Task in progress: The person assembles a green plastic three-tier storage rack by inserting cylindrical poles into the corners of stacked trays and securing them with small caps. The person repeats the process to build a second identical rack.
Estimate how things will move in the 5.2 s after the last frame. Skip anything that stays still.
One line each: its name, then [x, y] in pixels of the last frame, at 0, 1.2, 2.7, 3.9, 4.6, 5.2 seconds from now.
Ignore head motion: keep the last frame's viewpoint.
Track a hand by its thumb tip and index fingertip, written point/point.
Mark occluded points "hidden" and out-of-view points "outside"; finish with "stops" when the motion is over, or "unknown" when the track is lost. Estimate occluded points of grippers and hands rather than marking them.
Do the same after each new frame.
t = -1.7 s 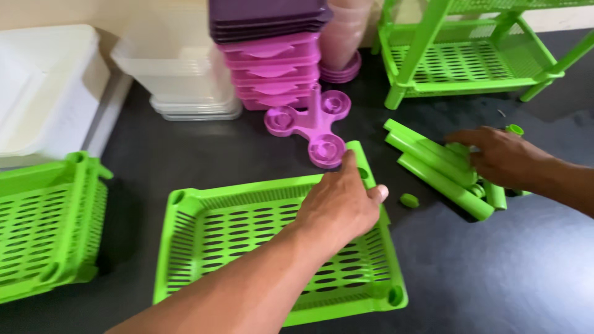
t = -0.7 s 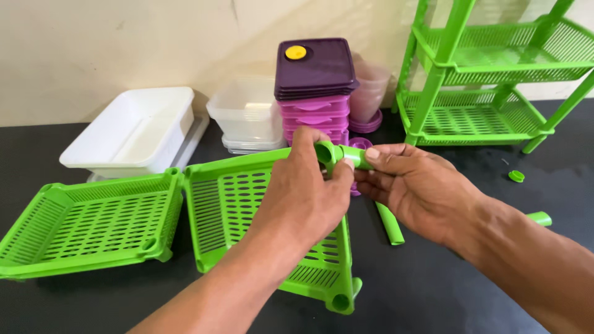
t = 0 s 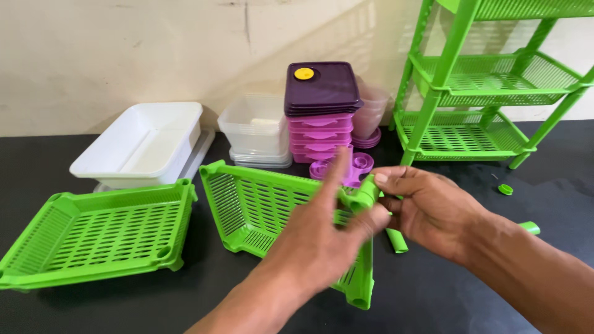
green slotted tray: [283, 227] [354, 198] [313, 180] [375, 159] [379, 210] [368, 200]
short green leg: [368, 189] [434, 255] [320, 285] hidden hidden hidden
short green leg: hidden [483, 199] [393, 145] [409, 239] [408, 277] [415, 271]
short green leg: [501, 249] [501, 249] hidden [402, 89] [402, 133] [414, 181]
left hand: [380, 202]/[328, 141] [310, 84]/[305, 94] [386, 125]/[372, 126] [392, 209]/[374, 129] [374, 111]/[376, 123] [395, 156]/[372, 151]
right hand: [381, 175]/[375, 175] [485, 204]/[492, 192] [429, 138]/[411, 151] [424, 82]/[401, 84] [431, 119]/[419, 123] [442, 163]/[419, 169]

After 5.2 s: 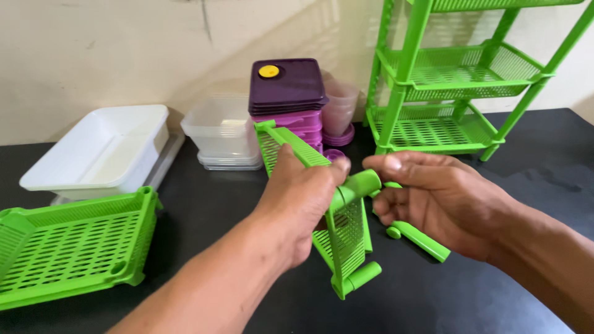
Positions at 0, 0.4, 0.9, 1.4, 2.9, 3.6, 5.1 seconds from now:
green slotted tray: [320, 204] [331, 211] [316, 215] [306, 176] [333, 160] [255, 228] [289, 239]
short green leg: [365, 275] [368, 286] [370, 296] [315, 230] hidden hidden hidden
short green leg: [362, 184] [403, 234] [374, 269] [290, 285] [436, 210] hidden hidden
short green leg: hidden [487, 220] [485, 218] [400, 87] [394, 104] hidden hidden
long green pole: [421, 240] [421, 240] [421, 240] [421, 240] [421, 240] [421, 240] [401, 218]
left hand: [343, 159]/[325, 153] [346, 184]/[339, 174] [291, 150]/[264, 133] [318, 113]/[288, 42] [441, 183]/[425, 192] [339, 276]/[343, 261] [376, 293]/[376, 238]
right hand: [392, 163]/[373, 169] [486, 230]/[484, 210] [477, 228]/[484, 216] [416, 75]/[402, 77] [377, 73]/[371, 92] [395, 169]/[394, 173] [408, 234]/[409, 218]

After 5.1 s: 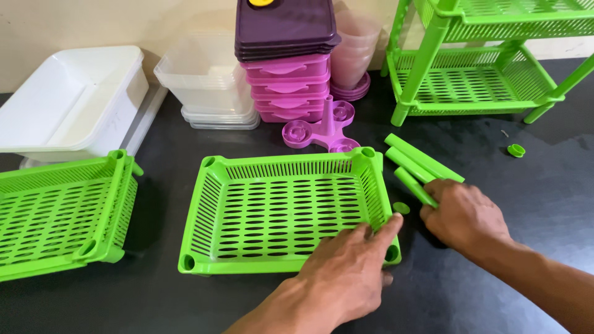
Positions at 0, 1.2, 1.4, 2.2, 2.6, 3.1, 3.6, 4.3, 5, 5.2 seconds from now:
green slotted tray: [288, 212] [293, 217] [293, 218] [274, 251] [263, 246] [263, 239] [289, 208] [285, 198] stops
long green pole: [420, 191] [425, 126] [416, 126] [374, 144] [389, 108] stops
long green pole: [413, 167] [413, 167] [413, 167] [413, 167] [413, 167] [413, 167] [427, 164] [450, 205] [432, 222] [434, 227]
left hand: [385, 277]/[389, 215] [370, 165]/[364, 135] [369, 176]/[365, 138] [339, 280]/[323, 214] [326, 290]/[318, 216] [326, 280]/[316, 210] [340, 242]/[334, 183] [388, 257]/[390, 232] [400, 249]/[389, 238] [400, 250]/[389, 240]
right hand: [424, 209]/[426, 191] [440, 116]/[446, 103] [431, 118]/[436, 103] [367, 136]/[370, 115] [333, 52]/[351, 79] [433, 136]/[428, 140] [438, 188]/[445, 170] [430, 203]/[426, 190] [414, 227]/[397, 220] [409, 236]/[391, 217]

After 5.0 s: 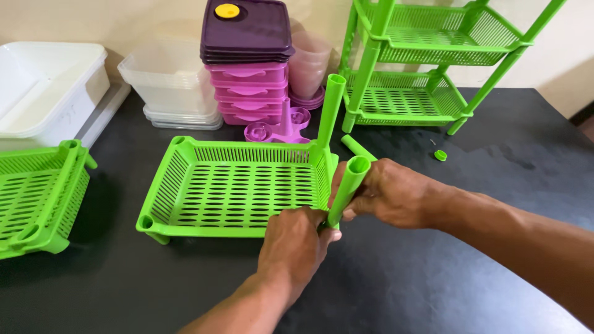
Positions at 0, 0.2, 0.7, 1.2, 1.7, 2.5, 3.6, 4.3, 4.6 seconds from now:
green slotted tray: [241, 190] [241, 191] [241, 191] [245, 191] [243, 192] [259, 180] [276, 189] [270, 192] [251, 195]
short green leg: [159, 238] [159, 240] [161, 240] [160, 241] [159, 240] hidden hidden [193, 238] [167, 245]
long green pole: [346, 191] [345, 192] [339, 202] [329, 181] stops
long green pole: [360, 150] [360, 150] [366, 156] [371, 160] [397, 115] [159, 185] [137, 196] [57, 235] [57, 235]
long green pole: [333, 165] [333, 165] [333, 165] [333, 165] [333, 165] hidden hidden hidden [350, 166]
left hand: [339, 232]/[331, 224] [338, 232]/[330, 225] [342, 234]/[329, 229] [339, 236]/[325, 231] [329, 241]/[324, 227] [179, 225]/[175, 193] [189, 226]/[196, 204] [181, 171]/[177, 161] [178, 184]/[170, 157]
right hand: [349, 211]/[336, 207] [343, 216]/[330, 202] [294, 135]/[308, 166] [388, 180]/[395, 164] [421, 110]/[426, 107] [182, 162]/[202, 171] [110, 125]/[157, 139] [400, 128]/[400, 126] [343, 164]/[350, 166]

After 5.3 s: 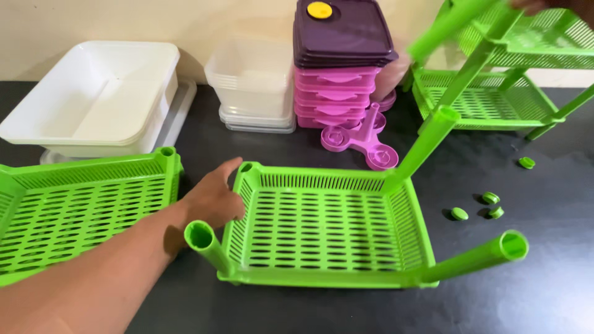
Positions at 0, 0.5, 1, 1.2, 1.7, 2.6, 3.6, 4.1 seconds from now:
green slotted tray: [325, 227] [318, 247] [315, 246] [315, 241] [309, 236] [260, 236] stops
green slotted tray: [79, 209] [79, 209] [79, 209] [79, 209] [79, 209] [79, 209] [150, 220] [168, 219]
green slotted tray: hidden hidden hidden hidden hidden [80, 280] [135, 276] [148, 276]
long green pole: [452, 26] [242, 139] [202, 143] [203, 142] [216, 150] [160, 136] stops
left hand: [241, 209]/[239, 162] [233, 215]/[238, 171] [236, 213]/[242, 169] [241, 214]/[242, 170] [246, 208]/[246, 166] [167, 238]/[153, 213] [57, 242]/[63, 234] [64, 217]/[74, 200]
right hand: [490, 18]/[485, 13] [284, 112]/[278, 101] [241, 121]/[227, 106] [237, 133]/[228, 112] [176, 89]/[215, 111] [122, 207]/[133, 185] [233, 226]/[242, 225] [237, 188]/[241, 170]

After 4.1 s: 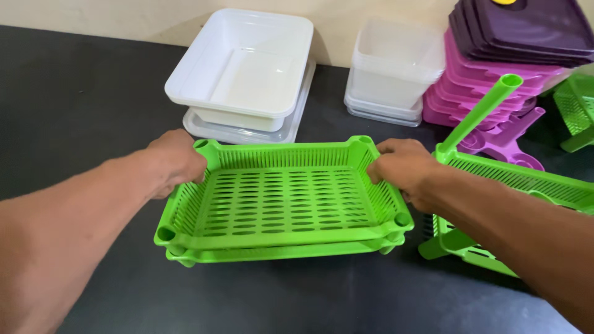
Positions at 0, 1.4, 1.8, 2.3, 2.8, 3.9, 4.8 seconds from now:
green slotted tray: [283, 195] [274, 196] [272, 138] outside outside outside [593, 148]
green slotted tray: [283, 249] [276, 258] [299, 225] stops
left hand: [197, 177]/[201, 162] [188, 162]/[178, 165] [168, 172]/[176, 174] [451, 69]/[432, 56] [565, 146]/[533, 120] [528, 191]/[493, 174] [460, 87]/[470, 52]
right hand: [372, 175]/[368, 156] [372, 216]/[371, 219] [382, 165]/[378, 160] outside outside outside outside

